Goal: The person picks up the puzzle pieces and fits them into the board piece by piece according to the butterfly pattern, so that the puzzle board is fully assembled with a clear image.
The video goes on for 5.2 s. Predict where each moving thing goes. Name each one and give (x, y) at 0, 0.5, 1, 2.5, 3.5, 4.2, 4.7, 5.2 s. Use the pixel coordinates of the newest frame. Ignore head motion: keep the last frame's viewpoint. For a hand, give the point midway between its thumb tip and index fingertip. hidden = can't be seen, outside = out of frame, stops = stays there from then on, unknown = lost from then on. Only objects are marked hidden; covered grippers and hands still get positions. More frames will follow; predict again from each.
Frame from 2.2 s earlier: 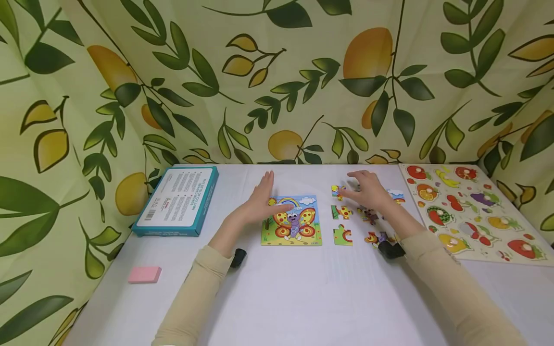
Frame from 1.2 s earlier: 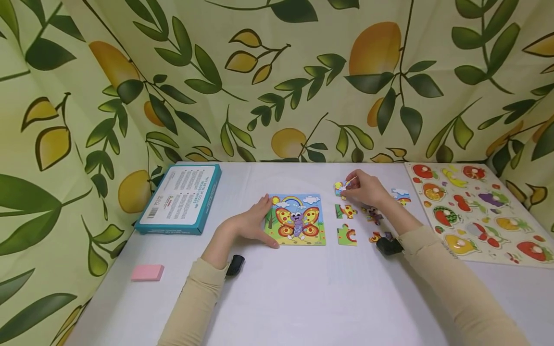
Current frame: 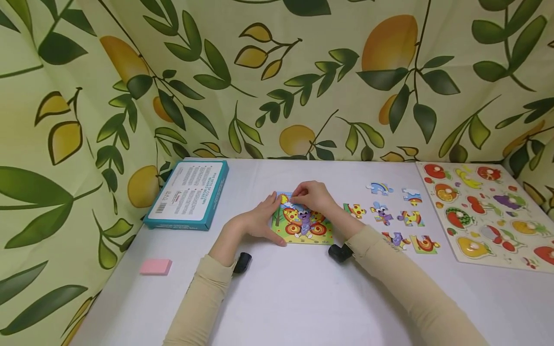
rainbow puzzle piece: (379, 188) (379, 188) (379, 188) hidden (372, 189) (304, 201) (300, 203) (299, 202)
right hand: (295, 199) (293, 204) (292, 203) (356, 183) (383, 187) (318, 194) (309, 196) (306, 196)

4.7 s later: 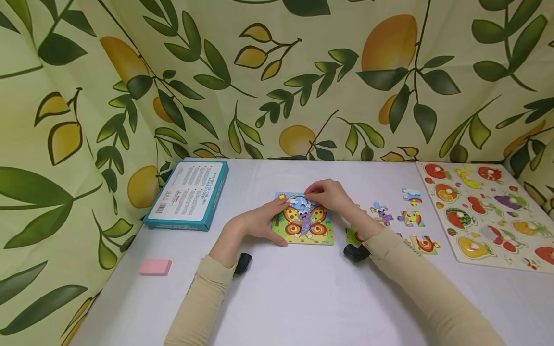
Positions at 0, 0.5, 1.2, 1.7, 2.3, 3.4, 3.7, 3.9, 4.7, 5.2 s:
cloud corner puzzle piece: (412, 196) (412, 196) (412, 196) (412, 196) (412, 196) (412, 196) (402, 187) (365, 187) (319, 199) (318, 201)
right hand: (309, 196) (306, 196) (309, 196) (310, 200) (311, 200) (417, 196) (400, 186) (365, 182) (320, 197) (319, 199)

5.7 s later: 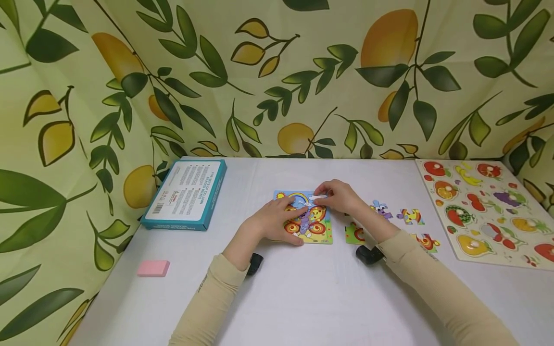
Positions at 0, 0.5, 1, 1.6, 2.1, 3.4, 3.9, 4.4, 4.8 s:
green-edged wing puzzle piece: (352, 210) (352, 210) (352, 210) (352, 210) (352, 210) (354, 208) (313, 204) (289, 207) (287, 208)
right hand: (318, 199) (318, 201) (318, 200) (319, 196) (320, 195) (363, 211) (323, 198) (300, 202) (295, 204)

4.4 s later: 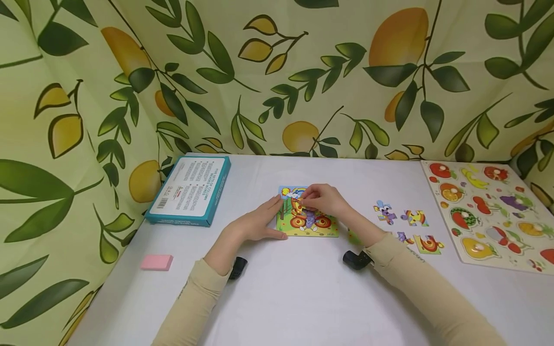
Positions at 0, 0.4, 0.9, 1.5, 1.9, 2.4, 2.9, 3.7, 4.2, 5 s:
right hand: (304, 201) (299, 203) (298, 197) (297, 206) (298, 210) (296, 211) (297, 210) (296, 204) stops

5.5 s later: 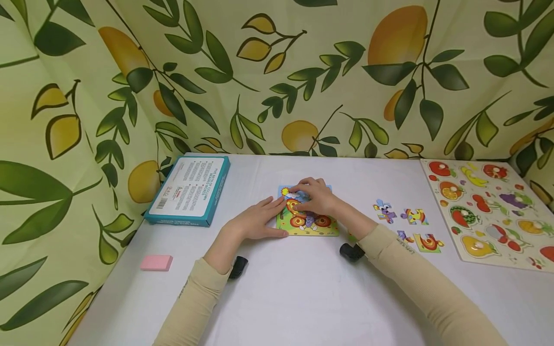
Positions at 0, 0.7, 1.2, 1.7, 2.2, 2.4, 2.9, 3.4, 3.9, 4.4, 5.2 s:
purple butterfly face puzzle piece: (384, 210) (384, 210) (384, 210) (384, 210) (384, 210) (384, 210) (385, 210) (385, 209) (380, 205) (313, 205) (307, 206)
right hand: (295, 199) (296, 200) (296, 202) (297, 198) (296, 200) (296, 200) (335, 187) (389, 211) (384, 201) (325, 195) (314, 204)

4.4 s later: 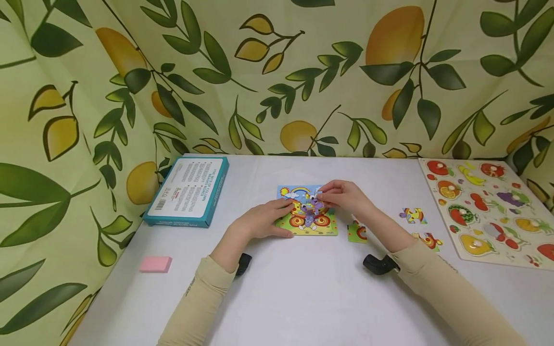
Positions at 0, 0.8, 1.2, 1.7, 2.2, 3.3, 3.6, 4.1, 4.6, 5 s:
yellow wing puzzle piece with purple tab: (413, 215) (413, 215) (413, 215) (413, 215) (413, 215) (413, 215) (413, 215) (413, 215) (414, 213) (354, 205)
right hand: (323, 195) (313, 204) (313, 204) (312, 204) (311, 204) (312, 208) (314, 208) (403, 210) (425, 216) (367, 202)

